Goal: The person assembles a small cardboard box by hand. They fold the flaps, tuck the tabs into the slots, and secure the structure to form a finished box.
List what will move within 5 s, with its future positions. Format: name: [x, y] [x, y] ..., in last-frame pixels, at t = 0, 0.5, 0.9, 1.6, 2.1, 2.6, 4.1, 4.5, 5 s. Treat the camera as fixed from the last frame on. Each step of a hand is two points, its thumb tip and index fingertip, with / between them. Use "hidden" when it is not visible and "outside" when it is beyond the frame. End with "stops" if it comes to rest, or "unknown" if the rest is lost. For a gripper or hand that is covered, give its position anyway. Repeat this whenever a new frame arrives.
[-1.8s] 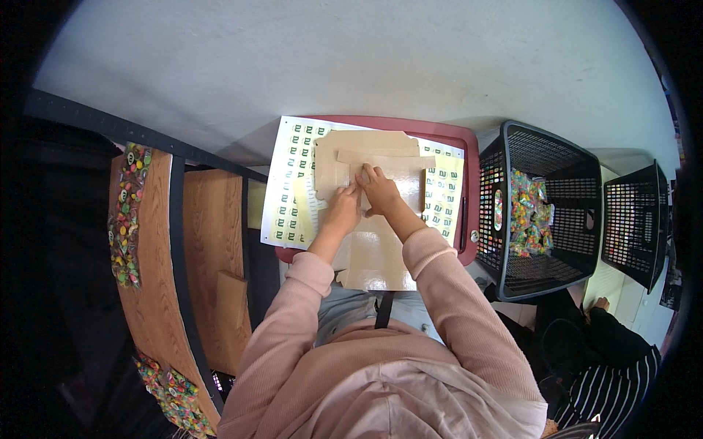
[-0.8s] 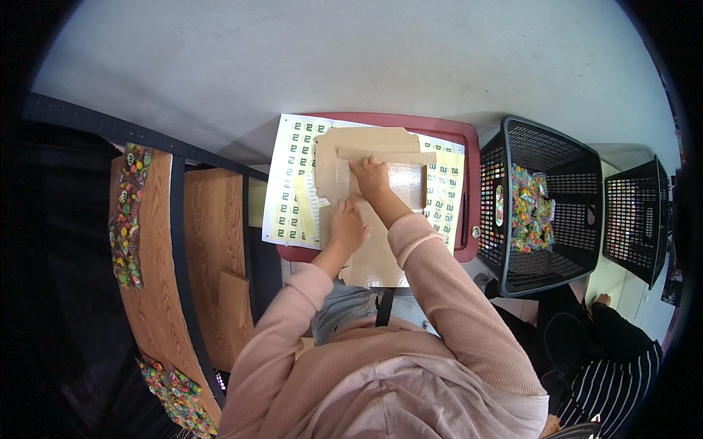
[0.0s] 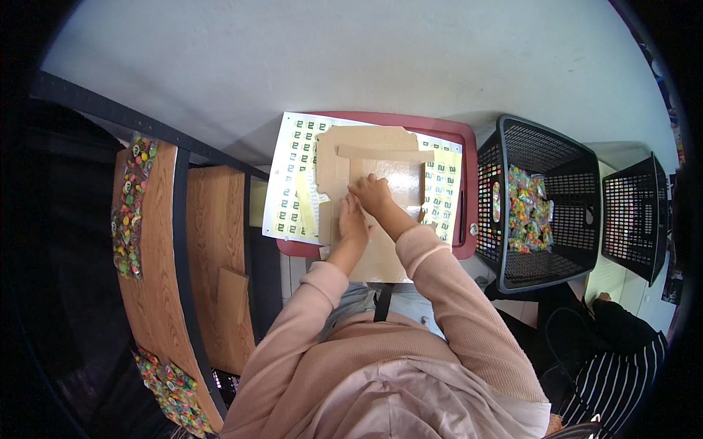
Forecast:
brown cardboard folding box: [381, 216] [382, 218] [382, 217] [386, 216] [385, 207] [386, 210] [387, 284] [390, 279] [385, 276]
left hand: [369, 228]/[357, 200] [379, 238]/[364, 208] [375, 233]/[368, 208] [346, 259]/[336, 245] [356, 264]/[359, 238] [358, 268]/[334, 232] [387, 249]/[395, 248] [397, 252]/[398, 238] [389, 251]/[388, 239]
right hand: [360, 199]/[353, 187] [358, 208]/[350, 195] [357, 214]/[349, 195] [426, 247]/[435, 240] [413, 263]/[413, 235] [418, 272]/[429, 233] [428, 259]/[432, 239] [414, 266]/[413, 257] [414, 263]/[417, 252]

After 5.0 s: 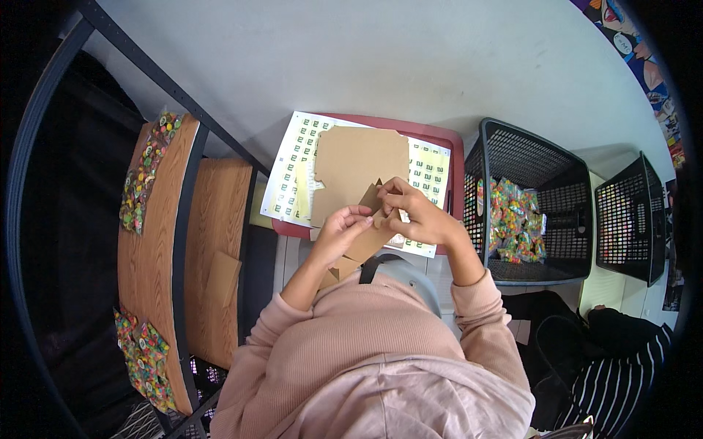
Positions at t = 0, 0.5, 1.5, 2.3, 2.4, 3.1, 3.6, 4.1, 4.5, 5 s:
brown cardboard folding box: [364, 241] [358, 243] [356, 240] [352, 237] [352, 236] [351, 240] [347, 248] [335, 225] [334, 226] [341, 189]
left hand: [369, 220]/[370, 212] [361, 218]/[361, 212] [354, 212]/[353, 207] [350, 210]/[348, 209] [349, 210]/[345, 209] [353, 218]/[348, 217] [371, 227]/[364, 219] [373, 237]/[374, 193] [374, 238]/[377, 185] [346, 212]/[321, 161]
right hand: [389, 225]/[394, 217] [375, 223]/[384, 216] [368, 216]/[372, 208] [365, 215]/[367, 208] [365, 214]/[364, 205] [366, 223]/[358, 208] [378, 240]/[389, 229] [378, 225]/[378, 202] [380, 224]/[379, 198] [405, 213]/[410, 195]

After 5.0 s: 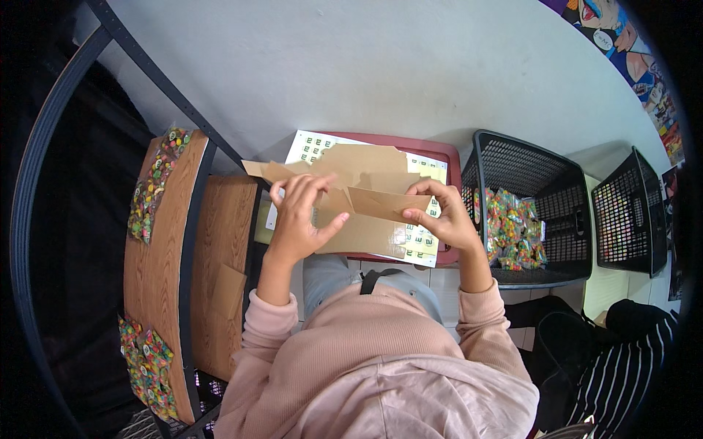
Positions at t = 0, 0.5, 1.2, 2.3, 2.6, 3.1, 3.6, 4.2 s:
brown cardboard folding box: [343, 198] [353, 214] [368, 223] [356, 233] [359, 237] [374, 197] [360, 222] [374, 204]
left hand: [348, 219]/[325, 172] [358, 224]/[355, 216] [367, 247]/[370, 225] [350, 258]/[354, 237] [355, 264]/[361, 245] [376, 252]/[362, 209] [302, 208]/[313, 199] [346, 144]/[355, 116]
right hand: [402, 217]/[407, 202] [386, 226]/[390, 223] [380, 230]/[377, 233] [375, 239]/[374, 243] [380, 241]/[380, 247] [386, 208]/[384, 208] [401, 243]/[401, 207] [406, 180]/[402, 164]

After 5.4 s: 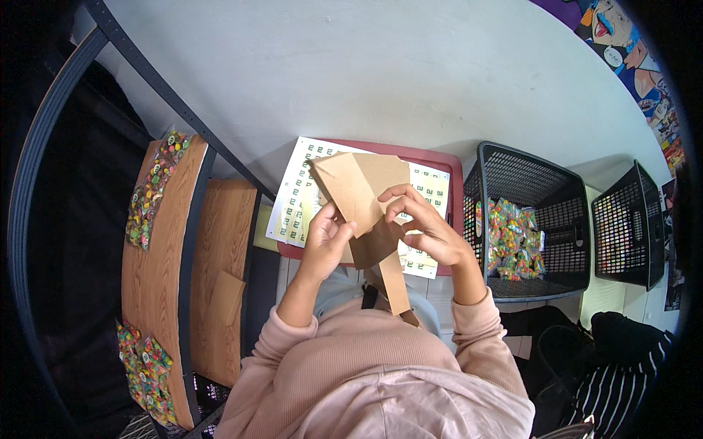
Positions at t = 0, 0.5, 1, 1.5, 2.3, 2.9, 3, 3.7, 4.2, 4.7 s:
brown cardboard folding box: [366, 225] [354, 240] [358, 247] [365, 238] [373, 232] [358, 236] [357, 236] [356, 236] [357, 235] [358, 242]
left hand: [352, 221]/[354, 196] [371, 247]/[362, 217] [365, 252]/[359, 229] [359, 243]/[358, 232] [358, 229]/[357, 215] [348, 235]/[341, 222] stops
right hand: [401, 243]/[392, 224] [371, 234]/[380, 229] [370, 231]/[382, 228] [374, 230]/[387, 214] [383, 237]/[384, 204] [365, 235]/[366, 215] [365, 235]/[366, 215] [365, 236]/[366, 218] [365, 235]/[370, 226] [370, 237]/[371, 239]

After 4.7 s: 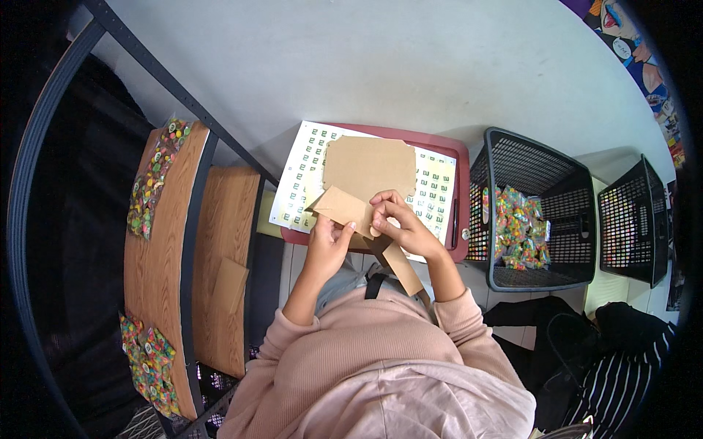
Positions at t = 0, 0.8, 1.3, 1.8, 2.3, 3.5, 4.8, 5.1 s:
brown cardboard folding box: [362, 226] [365, 231] [368, 232] [366, 231] [363, 227] [364, 176] [380, 211] [306, 170]
left hand: [352, 223]/[343, 205] [360, 230]/[361, 224] [358, 230]/[357, 221] [357, 229]/[357, 222] [357, 225]/[358, 218] [372, 203]/[365, 180] [348, 263]/[351, 259] [342, 215]/[346, 196]
right hand: [375, 222]/[376, 223] [372, 216]/[375, 211] [375, 222]/[373, 210] [372, 218]/[376, 206] [371, 226]/[370, 213] [392, 207]/[404, 166] [426, 245]/[417, 215] [384, 273]/[401, 175]

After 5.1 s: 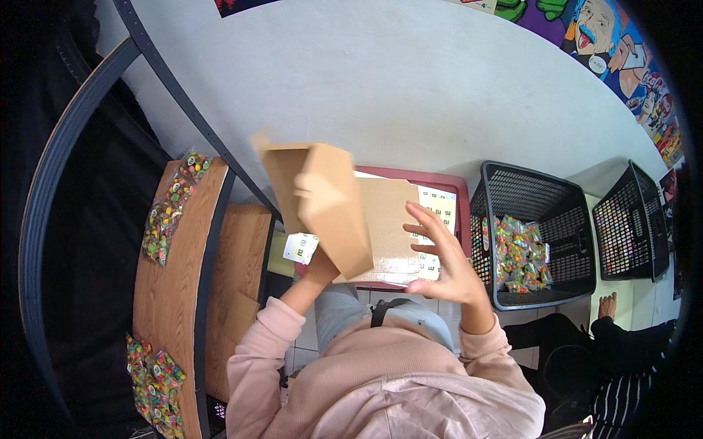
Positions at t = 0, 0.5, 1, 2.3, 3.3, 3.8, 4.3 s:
brown cardboard folding box: [324, 206] [323, 204] [351, 223] [363, 228] [363, 237] [362, 240] [357, 245]
left hand: [357, 247]/[361, 230] [343, 238]/[346, 213] [326, 229]/[334, 210] [346, 230]/[339, 217] [338, 232]/[343, 229] [338, 238]/[343, 235] [350, 240]/[348, 229]
right hand: [403, 288]/[413, 206] [382, 238]/[391, 206] [391, 237]/[401, 223] [399, 247]/[397, 239] [394, 259]/[390, 250] [400, 261]/[393, 252] [386, 268]/[386, 264]

